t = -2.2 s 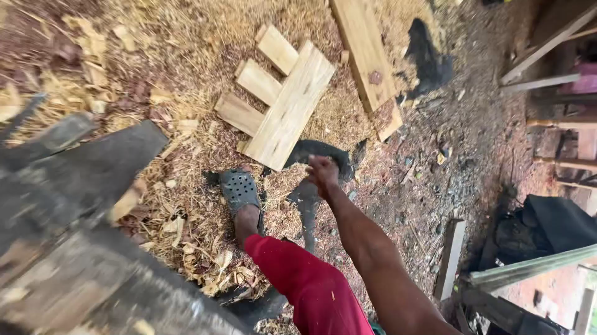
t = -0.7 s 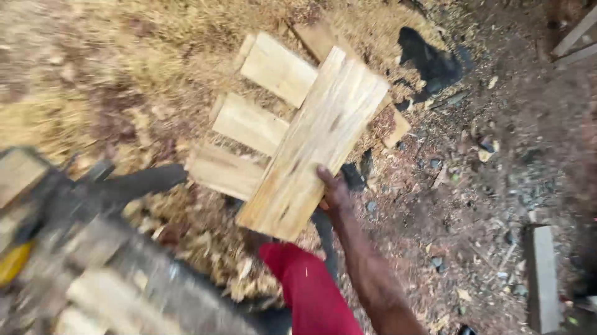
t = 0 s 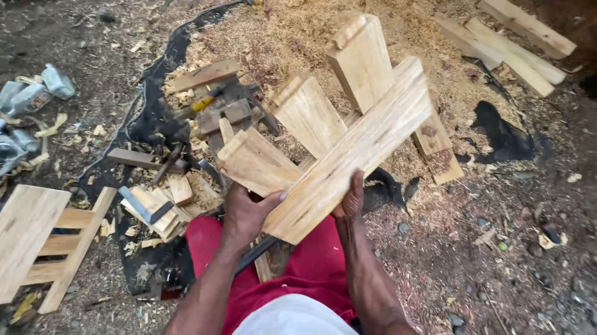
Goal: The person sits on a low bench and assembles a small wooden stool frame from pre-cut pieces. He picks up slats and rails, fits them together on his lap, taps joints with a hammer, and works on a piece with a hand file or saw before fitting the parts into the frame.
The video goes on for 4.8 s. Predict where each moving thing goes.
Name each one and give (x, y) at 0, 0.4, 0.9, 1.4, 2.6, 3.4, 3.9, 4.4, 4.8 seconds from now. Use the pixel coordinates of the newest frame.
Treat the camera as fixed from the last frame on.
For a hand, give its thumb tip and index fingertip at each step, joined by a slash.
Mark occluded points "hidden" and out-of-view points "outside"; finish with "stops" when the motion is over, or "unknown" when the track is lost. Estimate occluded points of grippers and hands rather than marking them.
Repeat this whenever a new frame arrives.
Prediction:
wide wooden board with fitted slats: (347, 154) (354, 164) (369, 171) (375, 188) (371, 205) (302, 262) (299, 254) (299, 258) (284, 257)
short wooden slat with tenons: (258, 163) (256, 162) (243, 163) (317, 278) (313, 273) (248, 201) (233, 196) (236, 201) (196, 226)
left hand: (284, 193)/(266, 171) (286, 204)/(263, 176) (287, 207)/(260, 181) (307, 261)/(305, 247) (334, 306)/(316, 260) (249, 176)/(237, 173) (237, 174)/(227, 170) (216, 175)/(224, 191) (143, 182)/(189, 197)
right hand: (360, 174)/(342, 159) (362, 185)/(344, 169) (366, 202)/(356, 180) (379, 169)/(348, 148) (383, 204)/(369, 190) (414, 254)/(388, 243) (377, 227)/(380, 218) (379, 255)/(380, 242) outside/(346, 318)

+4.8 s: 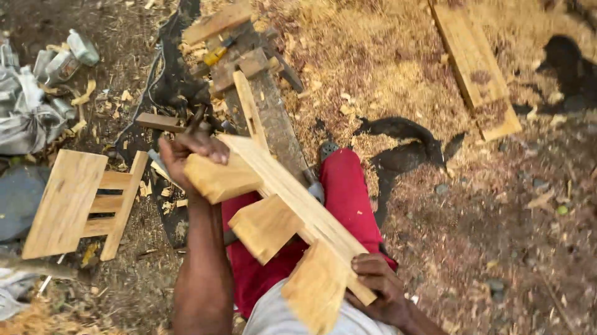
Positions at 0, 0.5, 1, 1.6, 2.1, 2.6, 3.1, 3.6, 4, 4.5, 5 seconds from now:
wide wooden board with fitted slats: (297, 209) (321, 184) (319, 169) (299, 185) (318, 181) (309, 180) (331, 189) (359, 196) (357, 193) (349, 189) (356, 188)
short wooden slat with tenons: (222, 177) (241, 173) (228, 169) (226, 185) (176, 218) (231, 180) (266, 195) (285, 185) (276, 160) (276, 165) (282, 167)
left hand: (158, 133)/(201, 148) (133, 116)/(203, 153) (179, 137)/(215, 144) (204, 173)/(205, 171) (140, 212)/(152, 198) (201, 173)/(209, 162) (269, 262)/(250, 177) (258, 209)/(252, 179) (243, 151)/(240, 127) (271, 164)/(254, 141) (280, 164)/(261, 144)
right hand: (342, 290)/(358, 273) (352, 166)/(336, 145) (346, 166)/(355, 144) (230, 115)/(266, 110) (262, 93)/(284, 103) (277, 75)/(295, 89) (300, 77)/(316, 89) (338, 74)/(352, 88) (346, 68)/(361, 87) (346, 63)/(361, 88) (351, 72)/(363, 99)

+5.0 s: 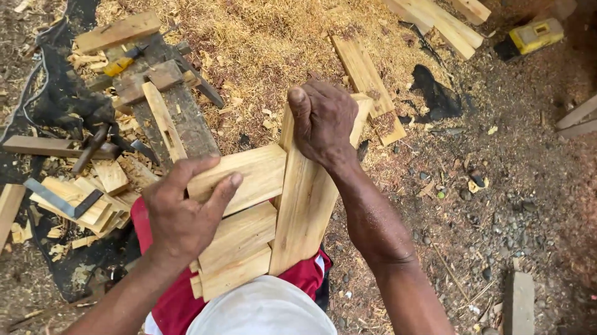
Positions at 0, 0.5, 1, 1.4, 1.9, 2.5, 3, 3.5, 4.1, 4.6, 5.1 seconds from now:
wide wooden board with fitted slats: (310, 191) (304, 191) (356, 155) (338, 94) (302, 116) (261, 151) (253, 198) (260, 203) (271, 207) (327, 168) (348, 153)
short wooden slat with tenons: (239, 179) (246, 171) (405, 91) (434, 27) (356, 52) (309, 72) (288, 127) (302, 131) (337, 159) (399, 145) (477, 120)
long wooden rail with mortises: (166, 126) (166, 126) (166, 126) (166, 126) (145, 189) outside (76, 277) (114, 223) (128, 177) (87, 285) (24, 242)
claw hammer: hidden hidden (197, 242) (232, 249) (236, 280) stops
left hand: (237, 177)/(215, 158) (250, 175)/(215, 134) (210, 217)/(180, 201) (245, 263)/(228, 251) (204, 216)/(185, 212) (58, 304)/(113, 272) (118, 278)/(85, 267) (118, 269)/(93, 263) (125, 232)/(101, 230) (118, 263)/(99, 255) (96, 247)/(77, 251)
right hand: (297, 89)/(305, 114) (307, 82)/(310, 105) (420, 70)/(423, 66) (405, 48)/(413, 33) (379, 31)/(371, 26) (305, 69)/(310, 61) (323, 117)/(308, 124) (322, 125)/(324, 142) (358, 154)/(343, 155) (383, 148)/(390, 139) (434, 133)/(429, 118)

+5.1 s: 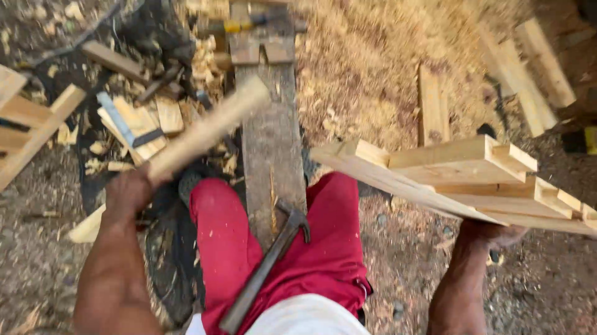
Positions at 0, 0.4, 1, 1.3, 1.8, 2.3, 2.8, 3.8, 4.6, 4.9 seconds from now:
wide wooden board with fitted slats: (420, 191) (330, 159) (293, 165) (310, 172) (303, 168) (300, 165) (302, 168) (305, 168) (301, 171) (299, 174)
short wooden slat with tenons: (574, 219) (416, 144) (350, 140) (359, 135) (355, 130) (349, 127) stops
long wooden rail with mortises: (173, 158) (88, 126) (261, 123) (290, 104) (284, 86) (296, 80) stops
left hand: (169, 175)/(150, 172) (104, 191)/(83, 209) (228, 159)/(214, 122) (267, 119)/(244, 96) (270, 82)/(250, 85) (281, 80)/(267, 72) (275, 87)/(256, 77) (281, 81)/(265, 69) (289, 81)/(266, 69) (292, 104)/(266, 74)
right hand: (522, 211)/(520, 195) (417, 152)/(414, 156) (387, 140)/(382, 131) (356, 133)/(368, 106) (354, 124)/(359, 103) (347, 111)/(352, 95) (348, 108)/(356, 89) (352, 105)/(354, 86) stops

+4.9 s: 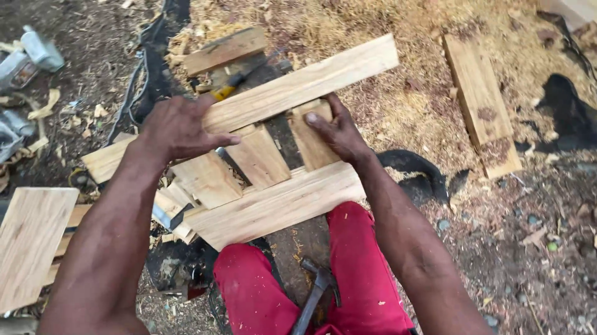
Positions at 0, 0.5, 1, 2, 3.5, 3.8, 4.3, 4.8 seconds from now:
long wooden rail with mortises: (244, 107) (243, 104) (228, 112) (233, 109) (240, 109) (241, 108) (247, 108) (241, 110)
left hand: (240, 141)/(210, 114) (230, 113)/(209, 112) (229, 115)/(208, 112) (226, 116)/(205, 113) (233, 117)/(211, 115) (246, 125)/(222, 101) (254, 126)/(224, 109) (244, 124)/(223, 108)

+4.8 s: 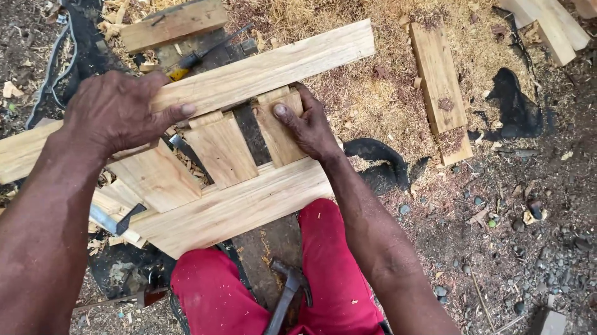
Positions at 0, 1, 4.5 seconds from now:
wide wooden board with fitted slats: (238, 205) (235, 203) (302, 230)
short wooden slat with tenons: (283, 128) (283, 130) (389, 215)
long wooden rail with mortises: (187, 96) (180, 102) (248, 154)
left hand: (192, 114)/(163, 91) (187, 119)/(155, 103) (213, 233)/(197, 206)
right hand: (276, 107)/(281, 83) (280, 108)/(283, 83) (421, 212)/(444, 177)

